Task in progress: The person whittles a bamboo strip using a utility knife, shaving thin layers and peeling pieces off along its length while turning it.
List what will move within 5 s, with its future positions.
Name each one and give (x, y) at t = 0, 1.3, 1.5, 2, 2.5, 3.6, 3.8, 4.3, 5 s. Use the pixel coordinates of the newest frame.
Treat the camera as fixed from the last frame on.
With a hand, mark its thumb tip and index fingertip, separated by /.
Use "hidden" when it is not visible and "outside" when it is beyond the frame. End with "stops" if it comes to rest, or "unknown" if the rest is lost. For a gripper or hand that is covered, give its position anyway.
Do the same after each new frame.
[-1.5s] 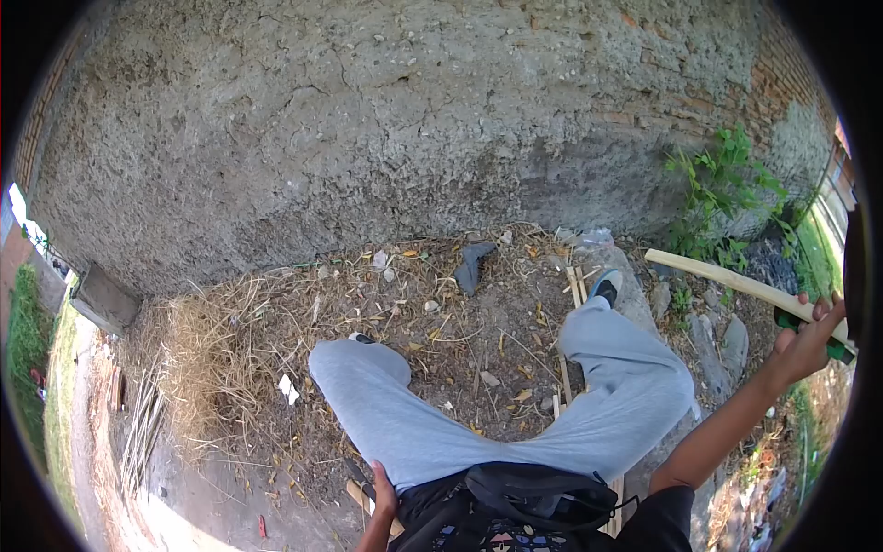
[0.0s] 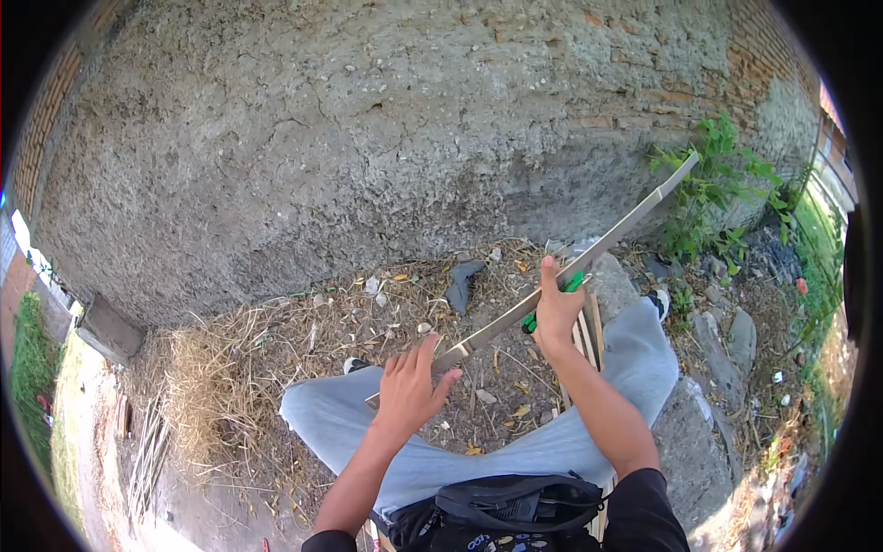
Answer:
long pale bamboo strip: (549, 287) (534, 271) (540, 267) (544, 269) (563, 258) (434, 343) (431, 335) (438, 341) (448, 354)
green utility knife: (555, 301) (549, 290) (553, 288) (555, 287) (562, 282) (480, 352) (480, 358) (476, 366) (468, 360)
left hand: (446, 368)/(430, 339) (439, 346)/(437, 341) (430, 332)/(433, 334) (455, 339)/(444, 325) (444, 310)/(448, 314) (437, 385)/(429, 403) (441, 388)/(429, 406) (447, 386)/(442, 401) (208, 384)/(192, 364)
right hand: (554, 258)/(551, 271) (526, 263)/(536, 254) (526, 260)/(538, 258) (531, 256)/(545, 260) (534, 255)/(552, 262) (467, 353)/(476, 342) (472, 358)/(481, 349) (458, 365)/(468, 365) (442, 358)/(443, 363)

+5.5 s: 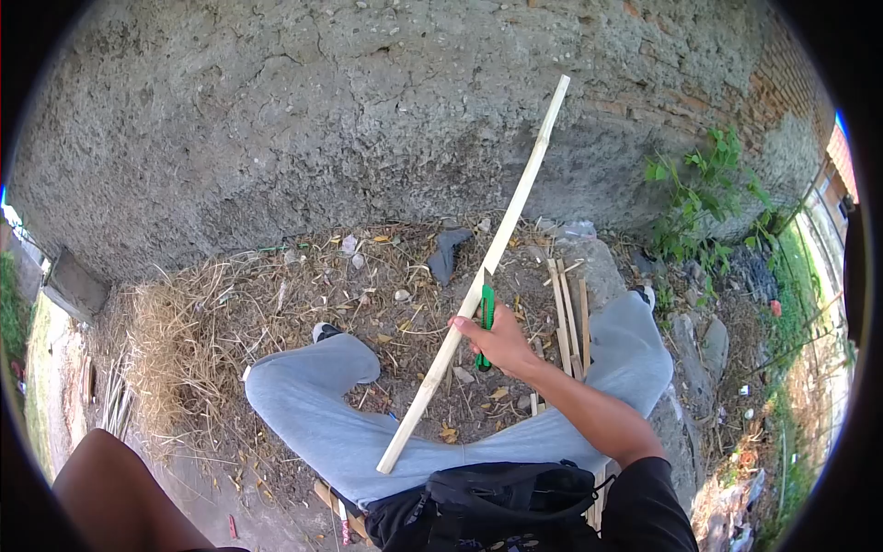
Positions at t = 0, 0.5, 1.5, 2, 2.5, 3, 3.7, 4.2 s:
long pale bamboo strip: (483, 279) (498, 274) (522, 261) (526, 262) (522, 273) (528, 265) (539, 261) (553, 261)
green utility knife: (486, 323) (502, 313) (524, 299) (524, 300) (529, 300) (530, 300) (538, 298) (544, 293)
left hand: (311, 370)/(290, 331) (334, 363)/(317, 325) (141, 307)/(145, 186) (148, 284)/(166, 178) (106, 279)/(139, 159) (64, 256)/(118, 120) (453, 278)/(422, 204) (472, 327)/(462, 310)
right hand: (458, 321)/(464, 315) (472, 309)/(477, 305) (496, 289)/(503, 284) (498, 288)/(504, 286) (504, 292)/(513, 289) (502, 288)/(508, 284) (513, 280)/(519, 281) (514, 283)/(523, 279)

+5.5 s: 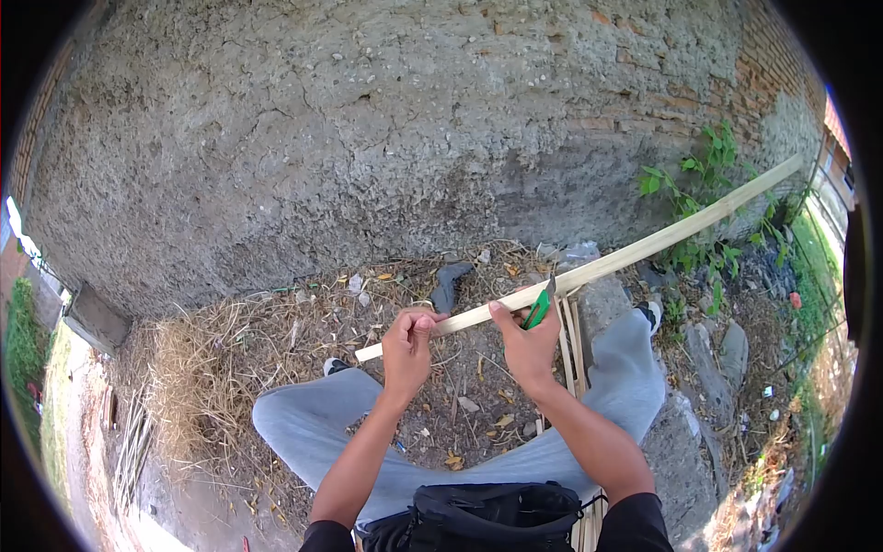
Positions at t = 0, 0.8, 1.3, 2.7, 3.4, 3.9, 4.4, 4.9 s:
left hand: (437, 322)/(433, 319) (453, 328)/(444, 311) (446, 321)/(449, 315) (467, 315)/(461, 313) (460, 326)/(461, 322) (449, 335)/(448, 330) (460, 339)/(456, 325) (473, 322)/(471, 324)
right hand: (497, 304)/(516, 296) (500, 300)/(522, 292) (502, 300)/(524, 292) (514, 291)/(535, 289) (510, 297)/(531, 293) (502, 299)/(526, 289) (498, 302)/(522, 293) (496, 302)/(517, 292)

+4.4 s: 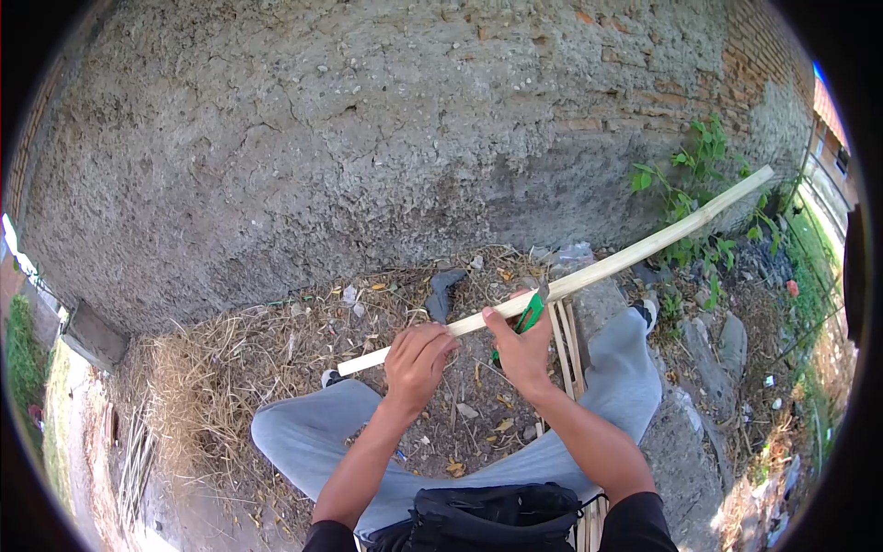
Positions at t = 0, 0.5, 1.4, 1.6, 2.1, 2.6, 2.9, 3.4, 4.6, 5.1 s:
long pale bamboo strip: (556, 290) (567, 280) (502, 301) (476, 319) (458, 339) (448, 366) (434, 356) (439, 370) (402, 414) (405, 407)
green utility knife: (527, 319) (524, 315) (489, 337) (486, 356) (468, 362) (472, 367) (461, 373) (487, 340) (485, 324) (498, 333)
left hand: (452, 349)/(448, 335) (464, 331)/(463, 334) (425, 381)/(413, 371) (408, 414)/(415, 426) (444, 406)/(420, 368) (451, 395)/(435, 409) (441, 398)/(423, 405) (429, 422)/(426, 418) (371, 487)/(365, 483) (365, 486)/(361, 479)
right hand: (489, 310)/(513, 300) (487, 310)/(508, 300) (455, 339)/(465, 325) (454, 345)/(452, 332) (434, 365)/(443, 366) (459, 369)/(469, 364) (446, 374)/(456, 373) (476, 336)/(479, 341) (480, 330)/(483, 329) (479, 309)/(477, 302)

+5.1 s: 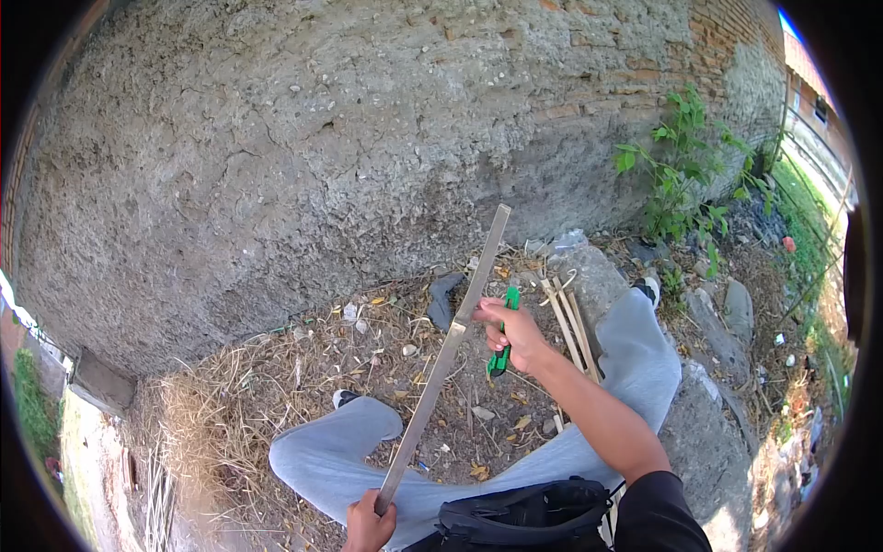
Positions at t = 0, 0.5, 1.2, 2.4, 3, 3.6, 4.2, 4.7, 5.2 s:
long pale bamboo strip: (421, 418) (436, 410) (430, 408) (446, 409) (448, 405) (451, 424) (398, 387) (383, 390) (422, 383)
green utility knife: (505, 331) (508, 326) (487, 353) (493, 358) (497, 351) (525, 329) (515, 318) (517, 324) (487, 332)
left hand: (390, 503)/(386, 496) (451, 431)/(419, 394) (454, 386)/(441, 399) (457, 389)/(456, 403) (460, 393)/(454, 407) (458, 419)/(452, 435) (403, 377)/(408, 389) (381, 353)/(392, 367) (424, 364)/(433, 387)
right hand: (483, 310)/(479, 303) (479, 317)/(480, 318) (479, 358)/(481, 352) (481, 359)/(488, 363) (487, 348)/(493, 353) (512, 323)/(516, 327) (506, 326)/(514, 324) (495, 331)/(499, 321) (476, 336)/(480, 327)

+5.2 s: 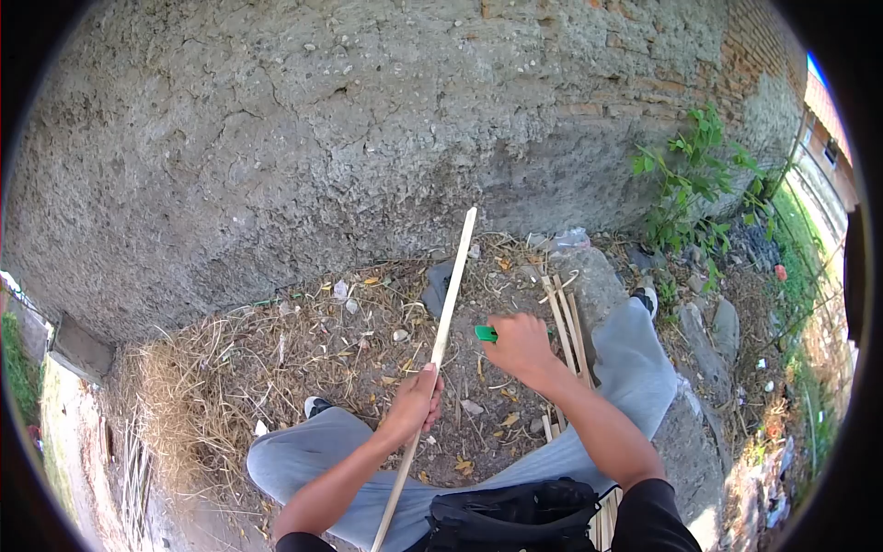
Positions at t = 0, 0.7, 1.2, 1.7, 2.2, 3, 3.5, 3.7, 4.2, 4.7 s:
long pale bamboo strip: (428, 386) (435, 409) (448, 430) (420, 400) (435, 404) (437, 422) (404, 400) (410, 396) (425, 401) (418, 398)
green utility knife: (499, 335) (493, 360) (532, 331) (513, 326) (492, 369) (518, 332) (540, 329) (491, 328) (482, 363) (513, 310)
left hand: (432, 366)/(439, 390) (443, 390)/(438, 400) (456, 420)/(448, 433) (422, 398)/(415, 407) (443, 401)/(439, 410) (441, 420)/(434, 425) (406, 402)/(403, 409) (414, 388)/(419, 407) (426, 391)/(425, 412) (425, 391)/(419, 409)
right hand: (488, 339)/(492, 330) (481, 360)/(485, 363) (516, 326)/(519, 331) (506, 328)/(513, 328) (479, 374)/(482, 375) (507, 326)/(510, 331) (533, 328)/(537, 327) (481, 335)/(486, 331) (470, 363)/(472, 363) (504, 316)/(513, 313)

